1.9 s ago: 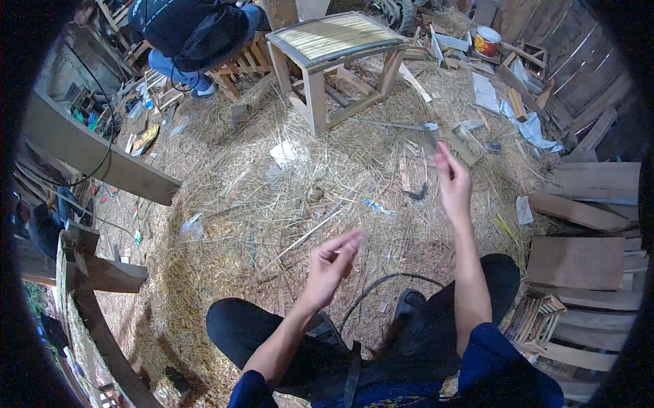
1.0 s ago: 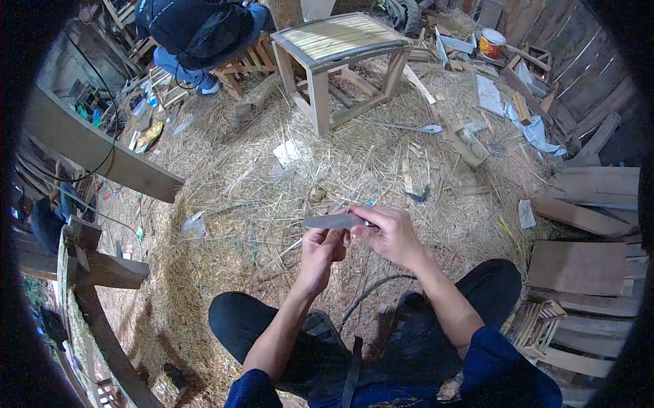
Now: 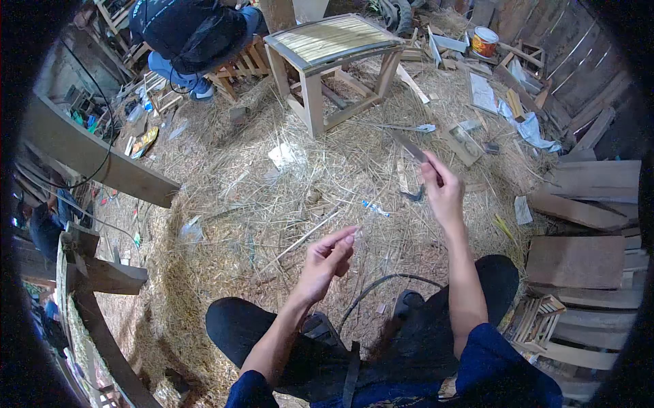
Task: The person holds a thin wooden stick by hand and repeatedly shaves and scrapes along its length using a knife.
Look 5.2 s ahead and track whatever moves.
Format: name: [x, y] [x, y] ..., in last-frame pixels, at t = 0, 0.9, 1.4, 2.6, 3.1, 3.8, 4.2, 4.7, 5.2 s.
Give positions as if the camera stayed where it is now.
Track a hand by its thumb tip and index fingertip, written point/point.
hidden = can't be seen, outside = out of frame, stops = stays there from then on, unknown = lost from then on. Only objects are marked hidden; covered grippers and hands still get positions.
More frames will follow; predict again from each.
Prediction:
steel-bladed knife: [417, 153] [341, 226] [351, 219] [367, 200] [350, 227] [379, 191] [399, 181] [343, 229] [370, 200]
thin wooden stick: [356, 231] [347, 230] [342, 230] [351, 221] [349, 222] [347, 223] [361, 233] [350, 230] [339, 228]
left hand: [349, 239]/[357, 227] [335, 230]/[340, 217] [341, 232]/[342, 217] [345, 231]/[353, 224] [343, 231]/[349, 220] [342, 233]/[347, 223] [356, 238]/[364, 231] [345, 233]/[349, 227] [339, 233]/[342, 228]
right hand: [420, 165]/[422, 155] [343, 237]/[348, 214] [351, 230]/[358, 206] [369, 211]/[378, 196] [354, 236]/[363, 215] [379, 202]/[383, 189] [386, 196]/[383, 194] [343, 243]/[352, 223] [369, 210]/[378, 193]

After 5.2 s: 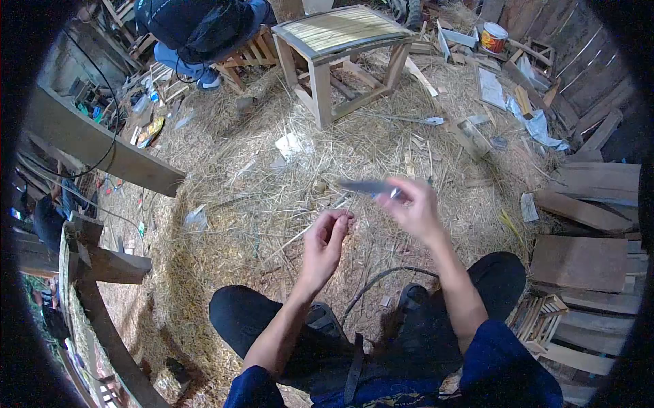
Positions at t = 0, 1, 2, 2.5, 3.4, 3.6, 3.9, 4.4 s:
steel-bladed knife: [378, 189] [351, 221] [355, 217] [360, 210] [404, 162] [392, 179] [354, 220] [411, 162]
thin wooden stick: [346, 216] hidden hidden hidden [353, 229] [343, 217] [341, 215] [337, 213]
left hand: [346, 222]/[349, 217] [345, 225]/[351, 221] [346, 222]/[351, 231] [343, 222]/[348, 215] [350, 233]/[353, 236] [341, 223]/[346, 221] [346, 226]/[352, 219] [332, 219]/[342, 222]
right hand: [377, 199]/[386, 182] [353, 232]/[362, 210] [356, 222]/[374, 214] [354, 224]/[376, 212] [400, 169]/[404, 179] [389, 190]/[400, 191] [349, 231]/[369, 217] [412, 170]/[422, 179]

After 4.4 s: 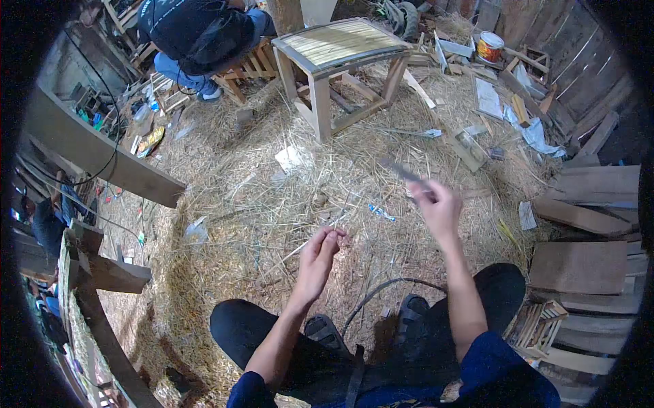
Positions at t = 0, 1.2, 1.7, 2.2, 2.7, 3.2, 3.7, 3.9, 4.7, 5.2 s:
steel-bladed knife: [410, 176] [376, 194] [358, 222] [356, 225] [356, 233] [376, 212] [388, 181] [378, 192] [394, 192] [393, 192]
thin wooden stick: [338, 227] [346, 225] [351, 234] [350, 237] [350, 228] [349, 219] [349, 216] [345, 219] [366, 222] [367, 230]
left hand: [334, 234]/[343, 237] [344, 229]/[351, 226] [355, 235]/[360, 236] [357, 236]/[362, 238] [353, 241]/[356, 230] [346, 233]/[351, 232] [346, 233]/[348, 213] [343, 234]/[345, 215] [358, 234]/[362, 223] [365, 235]/[373, 235]
right hand: [411, 185]/[421, 193] [376, 205]/[383, 206] [357, 234]/[376, 228] [356, 236]/[375, 229] [354, 246]/[369, 231] [374, 219]/[392, 214] [385, 190]/[402, 200] [377, 202]/[396, 212] [380, 206]/[376, 208] [377, 209]/[374, 211]

